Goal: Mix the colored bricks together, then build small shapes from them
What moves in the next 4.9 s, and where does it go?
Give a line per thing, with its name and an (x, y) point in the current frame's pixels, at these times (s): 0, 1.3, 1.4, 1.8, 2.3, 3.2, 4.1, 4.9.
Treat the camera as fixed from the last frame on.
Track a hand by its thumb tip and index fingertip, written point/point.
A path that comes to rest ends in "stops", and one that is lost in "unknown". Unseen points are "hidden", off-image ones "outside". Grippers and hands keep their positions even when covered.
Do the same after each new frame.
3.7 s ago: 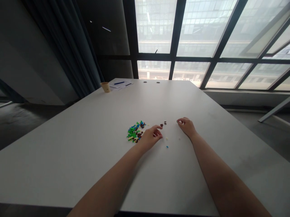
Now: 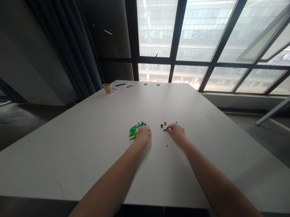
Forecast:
small cream brick: hidden hidden hidden hidden (157, 131) (161, 131) (168, 138) (168, 140)
left hand: (148, 134)/(150, 133) (147, 134)/(149, 136) (146, 134)/(149, 134) (144, 134)/(149, 132) (156, 130)/(156, 126) (160, 131)/(157, 128) (152, 135)/(153, 133) (148, 134)/(150, 134)
right hand: (168, 129)/(166, 130) (179, 122)/(178, 123) (177, 126)/(176, 127) (174, 129)/(172, 130) (170, 130)/(168, 130) (162, 134)/(161, 132) (168, 138)/(168, 139) (176, 127)/(176, 130)

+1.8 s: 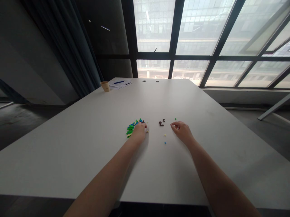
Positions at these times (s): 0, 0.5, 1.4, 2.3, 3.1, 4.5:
small cream brick: hidden (155, 128) (158, 128) (166, 135) stops
left hand: (142, 131)/(147, 129) (154, 127)/(154, 123) (158, 128)/(155, 125) (150, 132)/(152, 130) (146, 131)/(148, 131) (161, 128)/(161, 126)
right hand: (172, 125)/(171, 126) (168, 127)/(166, 127) (160, 131)/(159, 129) (167, 134)/(167, 136) (175, 124)/(175, 127) (164, 129)/(162, 127)

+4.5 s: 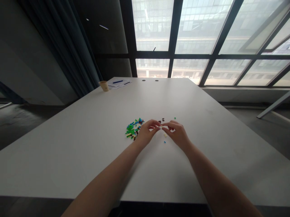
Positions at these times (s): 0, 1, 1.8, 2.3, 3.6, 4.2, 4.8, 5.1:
small cream brick: (161, 128) (163, 131) (163, 137) stops
tiny green brick: hidden hidden hidden hidden (161, 126) (176, 120) stops
left hand: (160, 127)/(160, 126) (157, 128)/(158, 125) (141, 130)/(143, 130) (144, 132)/(146, 133) (158, 127)/(159, 125) (142, 136)/(146, 136) (140, 133)/(146, 133) (140, 129)/(144, 128)
right hand: (163, 128)/(161, 126) (164, 131)/(163, 131) (172, 124)/(176, 131) (173, 124)/(177, 130) (166, 126)/(164, 126) (177, 121)/(177, 121) (183, 119)/(182, 121) (182, 122)/(181, 124)

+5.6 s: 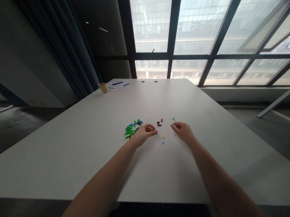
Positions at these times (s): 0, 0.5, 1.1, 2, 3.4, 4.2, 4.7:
small blue brick: (157, 133) (159, 130) (160, 131) (165, 142) stops
small dark brown brick: hidden hidden hidden hidden (156, 128) (160, 130) (163, 128)
left hand: (158, 132)/(154, 130) (159, 129)/(155, 128) (160, 130)/(156, 130) (140, 139)/(142, 135) (157, 131)/(154, 128) (161, 130)/(159, 130) (155, 124)/(154, 126)
right hand: (172, 125)/(172, 128) (164, 130)/(162, 128) (162, 132)/(160, 132) (167, 144)/(166, 144) (174, 125)/(174, 127) (163, 131)/(160, 129) (165, 129)/(164, 128)

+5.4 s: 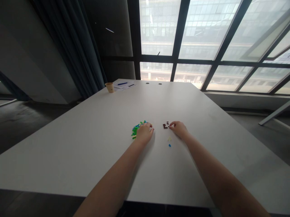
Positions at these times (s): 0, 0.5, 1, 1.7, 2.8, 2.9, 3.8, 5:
left hand: (153, 129)/(152, 128) (153, 129)/(152, 128) (153, 129)/(153, 129) (154, 129)/(153, 128) (155, 130)/(154, 129) (155, 130)/(154, 129) (148, 133)/(149, 131) (147, 131)/(151, 130)
right hand: (170, 127)/(170, 126) (173, 128)/(170, 127) (172, 128)/(168, 127) (171, 127)/(167, 126) (169, 128)/(166, 127) (169, 127)/(166, 126) (172, 127)/(168, 125) (170, 133)/(166, 130)

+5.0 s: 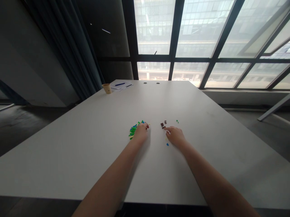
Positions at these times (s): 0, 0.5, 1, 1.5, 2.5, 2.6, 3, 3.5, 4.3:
small red brick: (148, 128) (160, 132) (161, 133) (188, 133) (196, 137) stops
dark brown brick: hidden hidden hidden hidden (145, 138) (145, 138) (145, 138) (147, 136) (161, 132)
left hand: (145, 131)/(149, 129) (161, 131)/(159, 127) (162, 132)/(161, 128) (159, 129)/(157, 128) (148, 127)/(149, 127) (145, 130)/(146, 130) (143, 136)/(145, 134) (147, 138)/(148, 138) (163, 129)/(160, 129)
right hand: (168, 132)/(164, 129) (162, 135)/(159, 131) (161, 133)/(160, 132) (190, 133)/(189, 132) (195, 134)/(196, 135) (194, 136)/(196, 136) (197, 136)/(198, 136) (194, 135)/(197, 135) (164, 132)/(161, 129)

